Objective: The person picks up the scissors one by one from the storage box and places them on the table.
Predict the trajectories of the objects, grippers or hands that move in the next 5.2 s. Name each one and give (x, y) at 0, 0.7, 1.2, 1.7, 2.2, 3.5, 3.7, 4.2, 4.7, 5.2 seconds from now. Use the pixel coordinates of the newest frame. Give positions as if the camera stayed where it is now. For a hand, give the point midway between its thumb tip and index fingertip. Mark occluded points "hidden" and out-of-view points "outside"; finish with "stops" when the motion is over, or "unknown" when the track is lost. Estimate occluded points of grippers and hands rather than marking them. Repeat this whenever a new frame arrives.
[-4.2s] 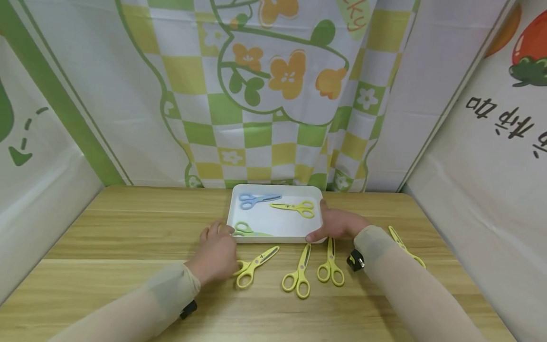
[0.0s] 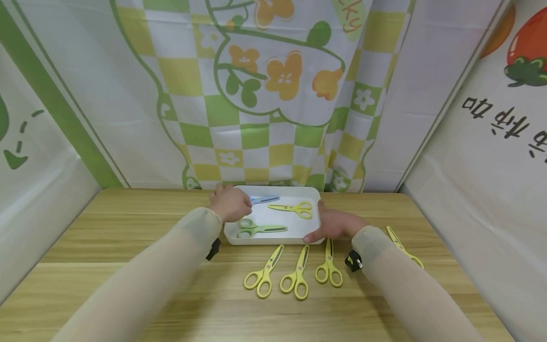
green scissors: (258, 229) (260, 228) (258, 229) (256, 228) (256, 223) (243, 241) (239, 245) (232, 259) (227, 266) (228, 271)
left hand: (245, 207) (240, 211) (236, 215) (232, 220) (228, 218) (215, 237) (213, 241) (210, 259) (203, 263) (198, 265)

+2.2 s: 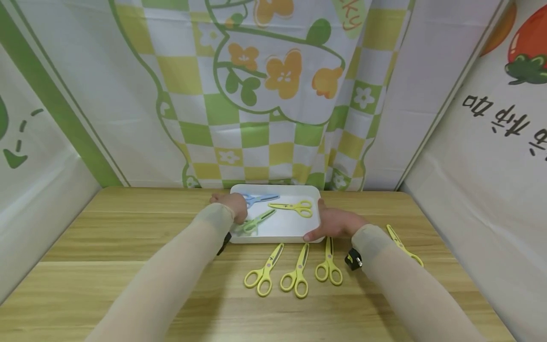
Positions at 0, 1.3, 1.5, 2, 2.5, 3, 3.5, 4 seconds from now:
green scissors: (256, 222) (243, 239) (239, 244) (232, 258) (227, 265) (228, 270) stops
left hand: (228, 217) (215, 235) (213, 240) (210, 257) (203, 262) (199, 263) (207, 265) (259, 215)

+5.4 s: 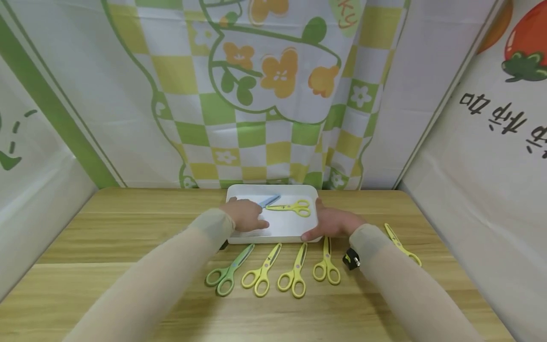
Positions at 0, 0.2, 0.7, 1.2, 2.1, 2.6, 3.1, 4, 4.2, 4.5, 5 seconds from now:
blue scissors: (263, 203) (263, 204) (257, 214) (253, 216) (245, 199) (215, 200) (206, 222) (219, 239) (219, 240) (221, 245) (221, 245)
left hand: (257, 218) (251, 208) (237, 206) (236, 204) (220, 203) (189, 206) (183, 223) (199, 245) (200, 246) (205, 236) (251, 208)

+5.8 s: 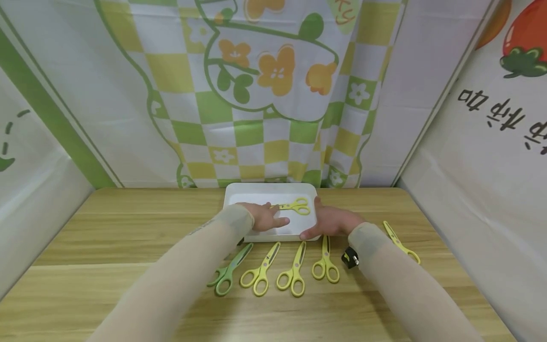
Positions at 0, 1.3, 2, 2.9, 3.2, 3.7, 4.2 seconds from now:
yellow scissors: (291, 206) (281, 220) (268, 217) (258, 211) (247, 198) (196, 208) (180, 239)
left hand: (276, 212) (270, 220) (253, 219) (238, 209) (225, 205) (176, 218) (158, 245)

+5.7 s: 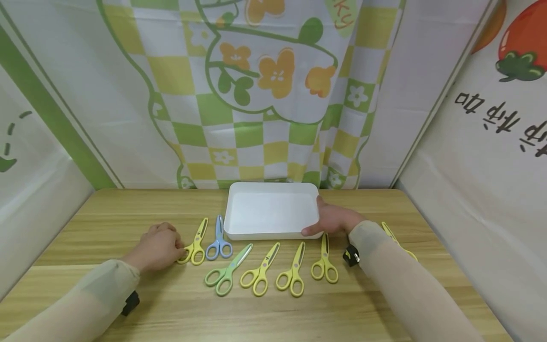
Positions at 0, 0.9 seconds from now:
left hand: (178, 251) (173, 232)

